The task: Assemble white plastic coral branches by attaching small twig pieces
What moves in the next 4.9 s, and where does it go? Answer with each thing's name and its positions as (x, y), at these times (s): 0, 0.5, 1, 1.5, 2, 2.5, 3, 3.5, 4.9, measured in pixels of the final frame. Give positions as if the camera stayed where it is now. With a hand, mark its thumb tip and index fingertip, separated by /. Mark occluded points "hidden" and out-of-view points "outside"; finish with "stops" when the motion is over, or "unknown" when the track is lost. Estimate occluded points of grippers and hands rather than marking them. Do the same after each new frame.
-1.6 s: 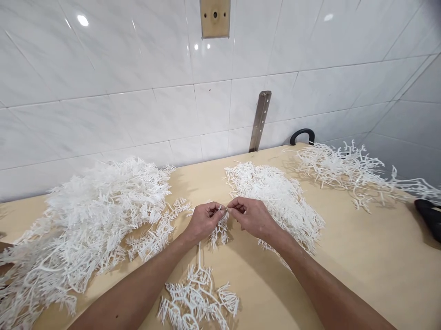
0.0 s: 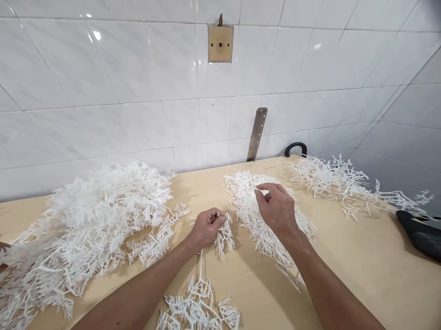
right hand: (256, 192)/(254, 191) (232, 215)/(227, 218) (232, 216)/(230, 220) (255, 193)/(257, 195) (228, 215)/(226, 220) (231, 218)/(226, 223) (229, 217)/(227, 223) (252, 195)/(253, 192) (234, 223)/(230, 224)

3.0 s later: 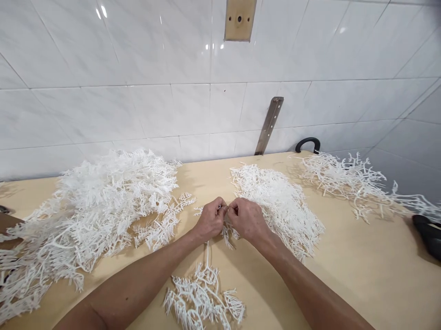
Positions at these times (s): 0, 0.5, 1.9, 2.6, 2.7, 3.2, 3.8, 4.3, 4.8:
right hand: (234, 209)/(232, 215) (260, 188)/(261, 186) (239, 215)/(235, 216) (238, 214)/(235, 214) (237, 214)/(235, 215) (244, 203)/(243, 204) (240, 201)/(240, 202) (236, 210)/(233, 214) (242, 205)/(241, 210)

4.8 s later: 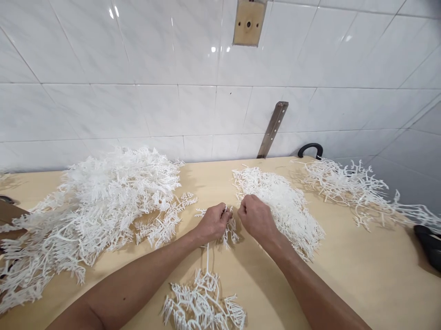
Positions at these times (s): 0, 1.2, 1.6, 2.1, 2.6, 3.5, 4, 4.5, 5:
small white plastic coral branch: (229, 226) (231, 219) (230, 215) (230, 218) (231, 218) (230, 218) (231, 220) (228, 221) (233, 226)
left hand: (231, 211)/(225, 218) (232, 203)/(226, 211) (230, 200)/(225, 208) (235, 205)/(228, 209) (234, 204)/(227, 209) (233, 203)/(226, 207) (233, 205)/(229, 211) (227, 207)/(223, 213) (234, 211)/(229, 218)
right hand: (244, 207)/(242, 211) (235, 213)/(235, 214) (239, 212)/(240, 213) (235, 212)/(236, 216) (239, 211)/(239, 214) (235, 209)/(238, 216) (238, 212)/(238, 214) (236, 211)/(235, 216) (245, 200)/(244, 204)

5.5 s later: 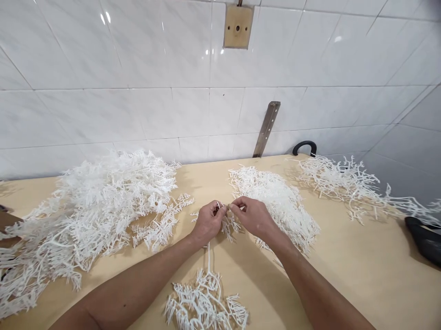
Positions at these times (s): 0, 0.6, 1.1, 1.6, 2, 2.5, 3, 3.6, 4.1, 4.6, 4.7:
small white plastic coral branch: (229, 222) (229, 222) (229, 221) (230, 222) (227, 220) (228, 216) (229, 216) (225, 210) stops
left hand: (227, 207)/(224, 215) (228, 206)/(222, 216) (227, 207)/(222, 215) (230, 205)/(225, 215) (226, 202)/(222, 213) (231, 208)/(226, 212) (231, 211)/(227, 211) (232, 206)/(222, 201) (230, 204)/(231, 208) (231, 209)/(230, 212) (231, 209)/(230, 212)
right hand: (234, 205)/(234, 209) (236, 212)/(234, 217) (244, 208)/(241, 212) (252, 189)/(254, 190) (229, 212)/(232, 210) (234, 212)/(234, 216) (235, 212)/(235, 207) (233, 201)/(237, 202) (235, 199)/(239, 198) (234, 200)/(237, 200) (234, 203)/(235, 200)

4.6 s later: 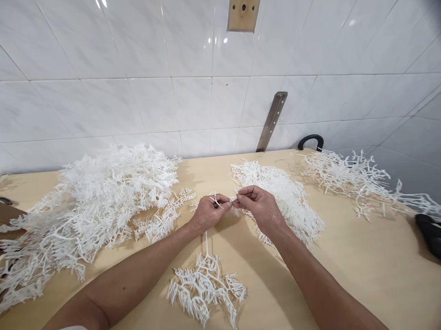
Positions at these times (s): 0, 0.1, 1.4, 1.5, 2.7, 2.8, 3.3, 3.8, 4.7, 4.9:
left hand: (233, 204)/(232, 207) (233, 204)/(232, 207) (235, 211)/(232, 215) (237, 212)/(232, 217) (227, 211)/(229, 214) (226, 210)/(228, 213) (234, 202)/(230, 209) (230, 199)/(226, 208) stops
right hand: (236, 195)/(239, 195) (236, 198)/(237, 195) (241, 209)/(238, 213) (243, 206)/(240, 211) (238, 206)/(234, 210) (236, 205)/(233, 209) (265, 184)/(266, 181) (234, 204)/(233, 203) (237, 204)/(233, 208) (237, 203)/(234, 210)

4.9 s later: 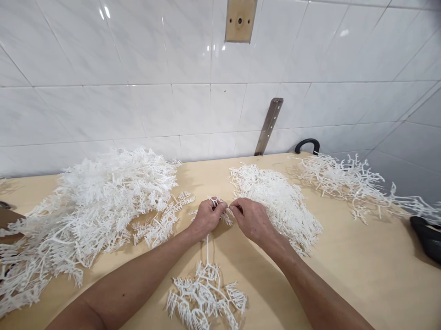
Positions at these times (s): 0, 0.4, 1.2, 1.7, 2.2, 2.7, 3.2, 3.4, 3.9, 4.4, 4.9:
right hand: (236, 206)/(233, 214) (235, 205)/(231, 211) (244, 200)/(243, 202) (251, 193)/(249, 189) (232, 208)/(232, 212) (234, 212)/(232, 217) (232, 211)/(233, 215) (229, 211)/(231, 213) (231, 213)/(231, 216) (235, 216)/(232, 216) (236, 213)/(233, 217)

